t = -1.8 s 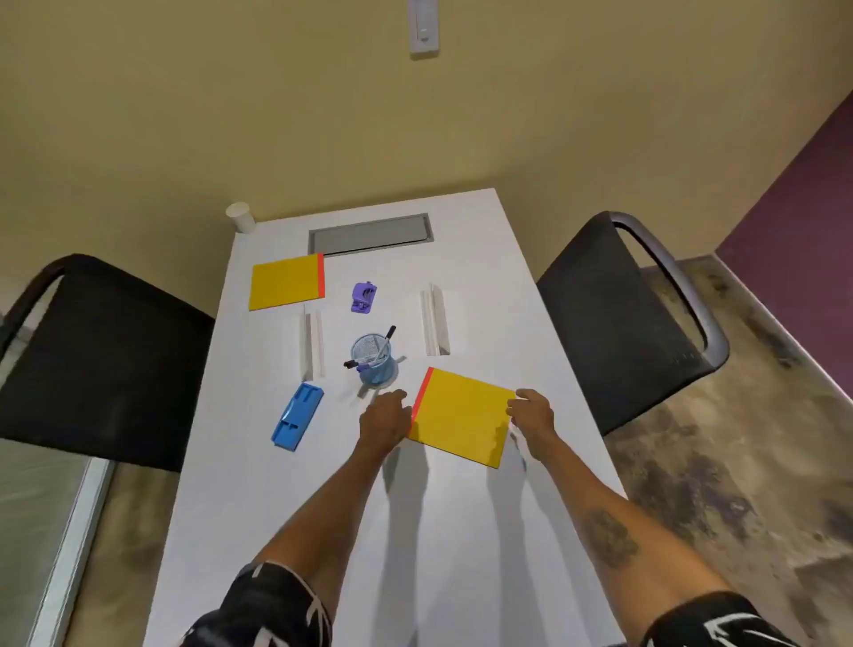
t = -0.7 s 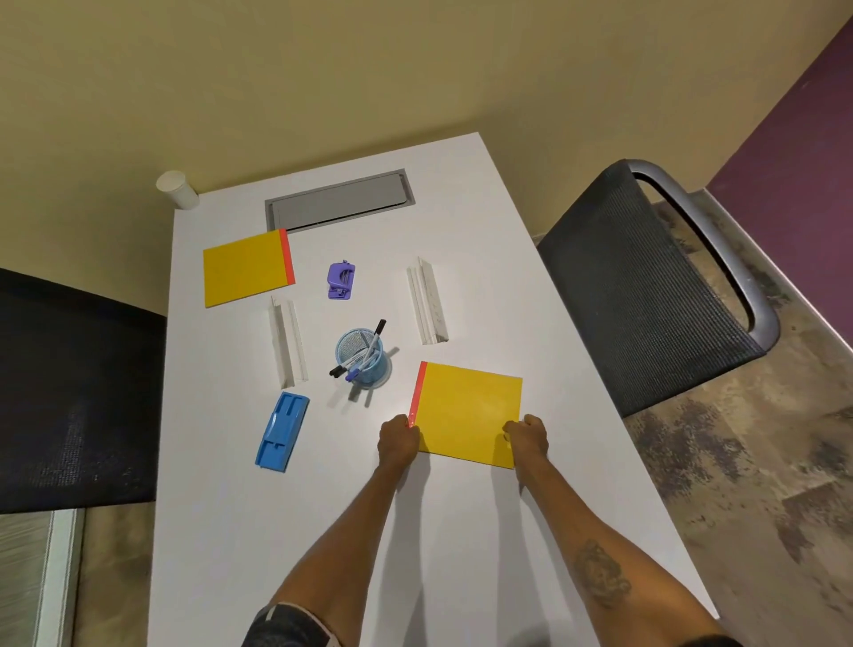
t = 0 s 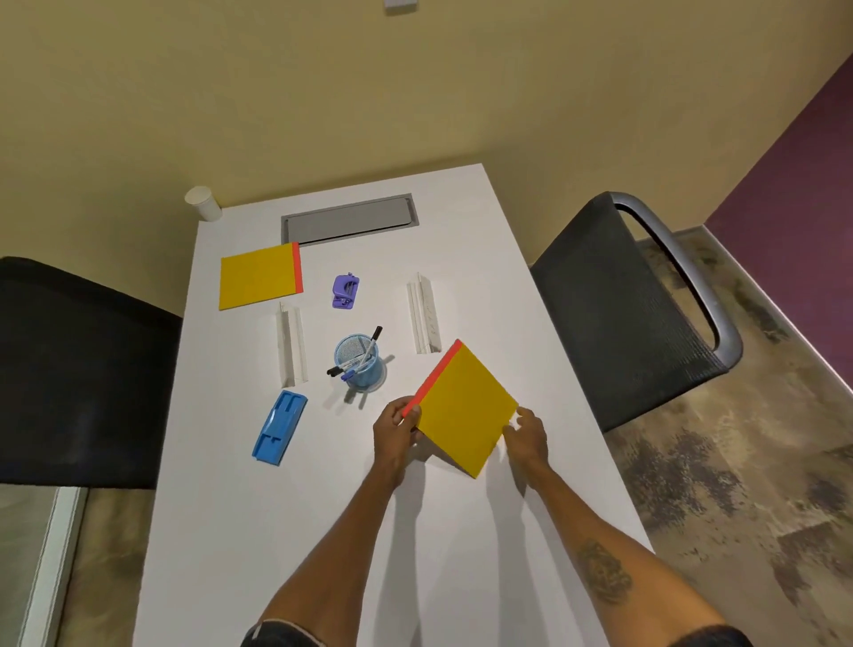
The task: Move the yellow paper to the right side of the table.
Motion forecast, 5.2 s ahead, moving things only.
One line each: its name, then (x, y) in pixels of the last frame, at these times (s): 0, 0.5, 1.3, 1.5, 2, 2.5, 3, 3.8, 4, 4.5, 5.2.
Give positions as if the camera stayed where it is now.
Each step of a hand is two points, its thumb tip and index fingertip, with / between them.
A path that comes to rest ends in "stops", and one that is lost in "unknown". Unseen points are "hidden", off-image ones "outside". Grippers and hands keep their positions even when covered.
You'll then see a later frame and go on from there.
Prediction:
yellow paper pad with red strip: (461, 407) (560, 449) outside outside outside (785, 126) (695, 95) (512, 134) (490, 140) (447, 143) (428, 162)
left hand: (416, 410)/(417, 404) (505, 401)/(505, 402) outside outside (836, 173)/(817, 167) (750, 122)/(733, 119) (673, 100)/(664, 97) (502, 153)/(492, 152) (480, 161)/(472, 162) (444, 159)/(435, 163) (429, 169)/(421, 170)
right hand: (507, 425)/(518, 410) (602, 425)/(592, 417) outside outside outside (827, 121)/(814, 116) (714, 86)/(700, 85) (523, 113)/(514, 122) (496, 118)/(499, 119) (447, 125)/(449, 121) (426, 145)/(426, 145)

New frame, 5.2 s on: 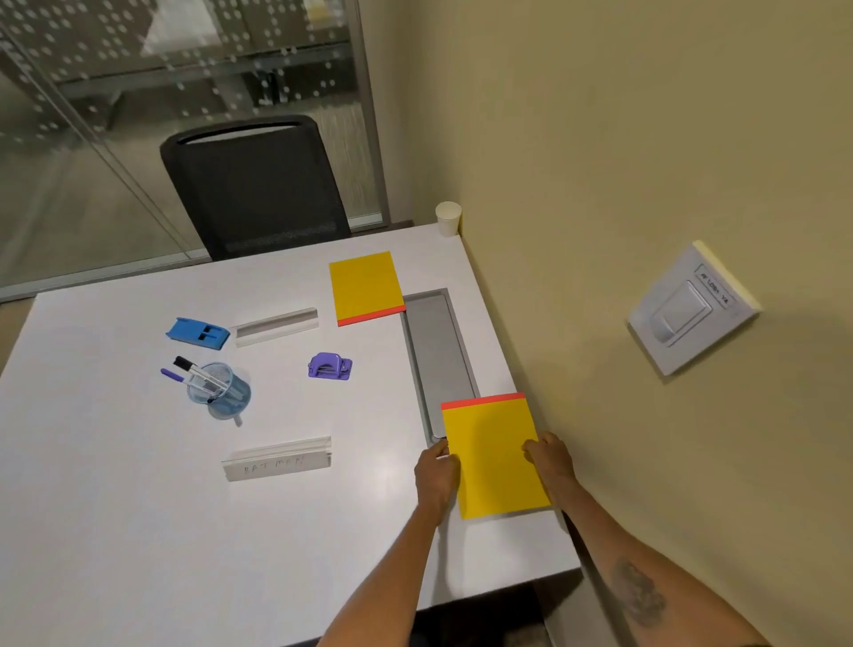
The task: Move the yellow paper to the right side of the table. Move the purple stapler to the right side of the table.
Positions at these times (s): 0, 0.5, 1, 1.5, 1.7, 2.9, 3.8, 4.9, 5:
yellow paper pad with red strip: (494, 455) (491, 452) (490, 453) (491, 449) (490, 451) (496, 476) stops
purple stapler: (331, 365) (331, 365) (331, 365) (331, 365) (331, 365) (326, 367) (348, 371) (480, 360) (483, 362)
left hand: (456, 455)/(464, 443) (450, 444)/(446, 434) (449, 441)/(448, 433) (444, 441)/(452, 439) (417, 426)/(413, 416) (315, 380)/(309, 373) (327, 378)/(326, 367) (478, 363)/(479, 349) (482, 365)/(482, 353)
right hand: (527, 449)/(526, 450) (513, 437)/(528, 422) (515, 440)/(529, 421) (500, 429)/(514, 406) (477, 416)/(489, 392) (334, 354)/(333, 344) (349, 358)/(347, 356) (491, 357)/(489, 353) (495, 358)/(494, 354)

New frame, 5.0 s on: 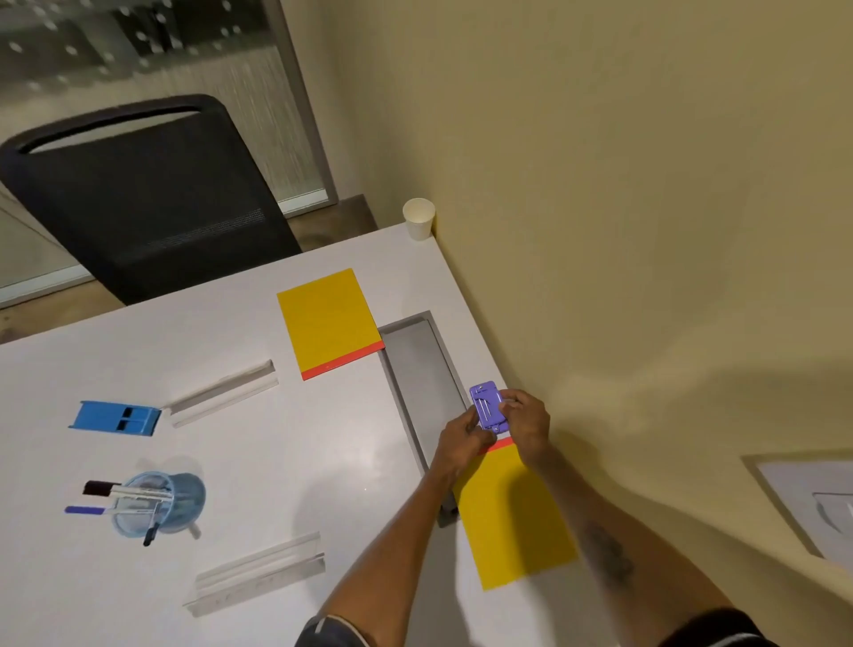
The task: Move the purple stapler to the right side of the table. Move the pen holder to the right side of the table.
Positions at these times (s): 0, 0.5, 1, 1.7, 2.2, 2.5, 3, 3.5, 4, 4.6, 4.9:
blue mesh pen holder with pens: (156, 503) (156, 503) (156, 503) (156, 503) (156, 503) (156, 503) (156, 503) (156, 503) (159, 500) (255, 427) (317, 393)
left hand: (497, 430)/(492, 407) (505, 430)/(494, 406) (500, 429)/(480, 407) (400, 425)/(383, 406) (274, 453)/(264, 441) (227, 507)/(226, 493) (127, 590)/(131, 568) (103, 536)/(108, 523) (104, 524)/(124, 522) (213, 458)/(221, 439) (284, 413)/(291, 400)
right hand: (507, 410)/(503, 401) (512, 405)/(509, 397) (506, 400)/(511, 389) (436, 393)/(435, 375) (312, 416)/(315, 400) (261, 450)/(265, 432) (203, 494)/(205, 479) (172, 502)/(154, 499) (158, 499)/(153, 495) (267, 424)/(258, 418) (334, 405)/(318, 383)

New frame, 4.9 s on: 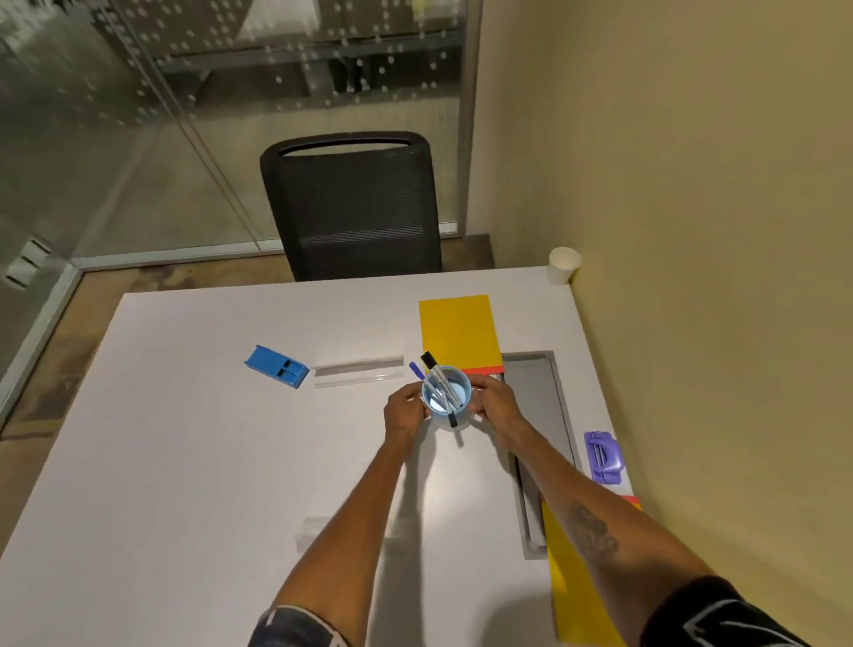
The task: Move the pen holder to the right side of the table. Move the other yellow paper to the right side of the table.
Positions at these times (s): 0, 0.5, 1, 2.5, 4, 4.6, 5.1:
blue mesh pen holder with pens: (446, 394) (529, 391) (581, 391) (602, 397) stops
left hand: (427, 399)/(431, 391) (516, 393)/(516, 381) (570, 395)/(571, 381) (591, 405)/(584, 388) (452, 404)/(451, 392) (439, 385)/(436, 374) (438, 384)/(433, 376)
right hand: (470, 406)/(458, 384) (560, 397)/(555, 384) (615, 397)/(608, 388) (646, 388)/(619, 385) (523, 400)/(521, 388) (490, 378)/(495, 360) (500, 366)/(496, 358)

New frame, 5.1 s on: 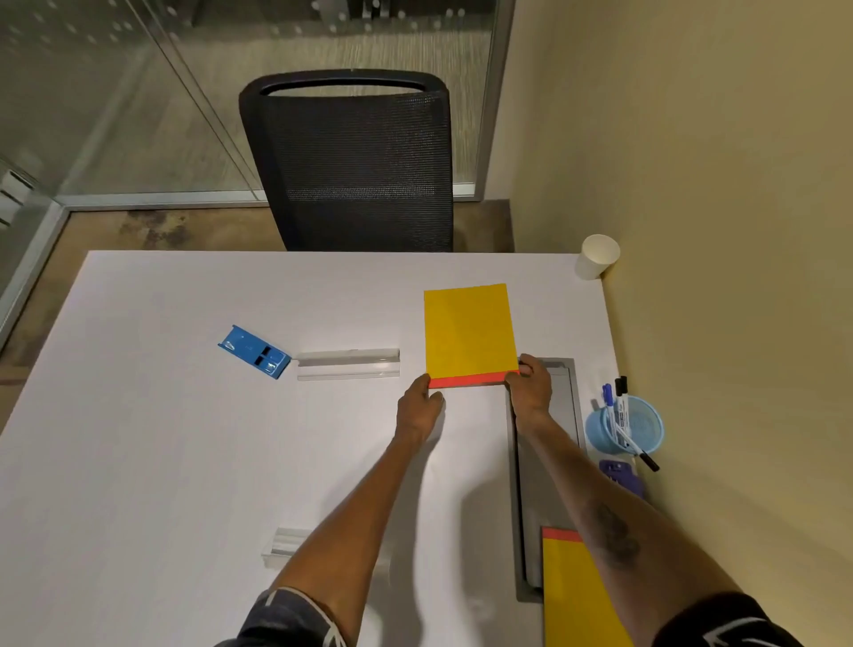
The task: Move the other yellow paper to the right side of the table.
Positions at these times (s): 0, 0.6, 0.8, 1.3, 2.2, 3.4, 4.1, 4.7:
yellow paper pad with red strip: (471, 335) (469, 318) (477, 342) (478, 392) (497, 457) (590, 588) (585, 586) (579, 582)
left hand: (436, 397)/(431, 383) (452, 382)/(437, 362) (445, 370)/(430, 348) (440, 400)/(450, 387) (442, 525)/(443, 495) outside/(573, 628) outside outside
right hand: (510, 380)/(506, 371) (505, 319)/(517, 305) (508, 310)/(518, 295) (503, 359)/(510, 329) (597, 537)/(586, 504) outside outside/(694, 631) outside/(687, 625)

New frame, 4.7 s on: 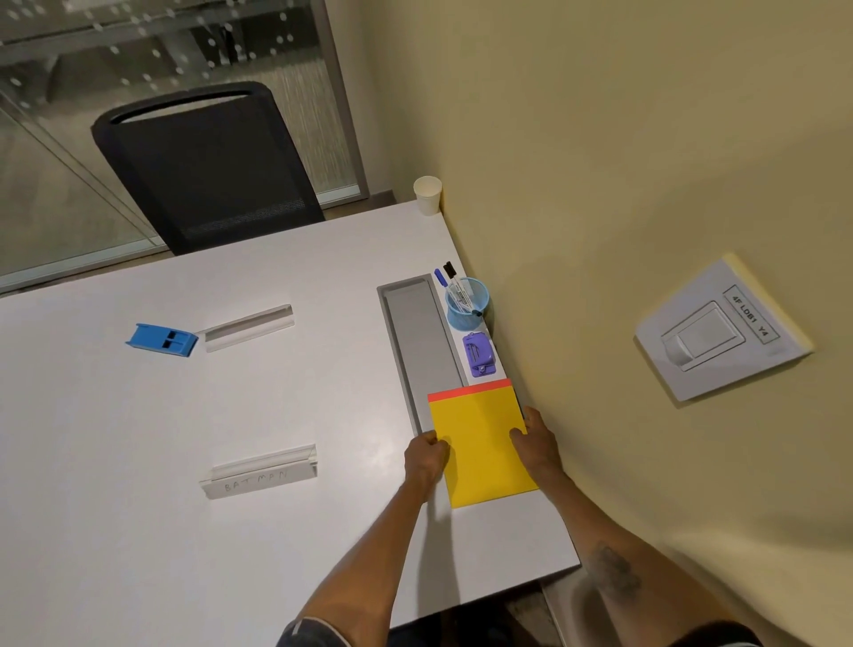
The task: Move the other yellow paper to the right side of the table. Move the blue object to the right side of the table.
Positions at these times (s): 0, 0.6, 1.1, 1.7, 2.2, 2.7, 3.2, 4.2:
flat blue plastic tray: (163, 339) (163, 339) (163, 339) (163, 339) (163, 339) (163, 339) (152, 338) (149, 308)
left hand: (443, 445)/(452, 442) (409, 410)/(407, 406) (334, 386)/(326, 374) (238, 394)/(222, 383) (237, 404)/(198, 385) (253, 408)/(201, 381) stops
right hand: (517, 430)/(523, 410) (473, 406)/(477, 384) (367, 363)/(367, 347) (259, 354)/(259, 341) (208, 346)/(206, 333) (173, 346)/(172, 332) (152, 350)/(149, 325) (144, 321)/(150, 292)

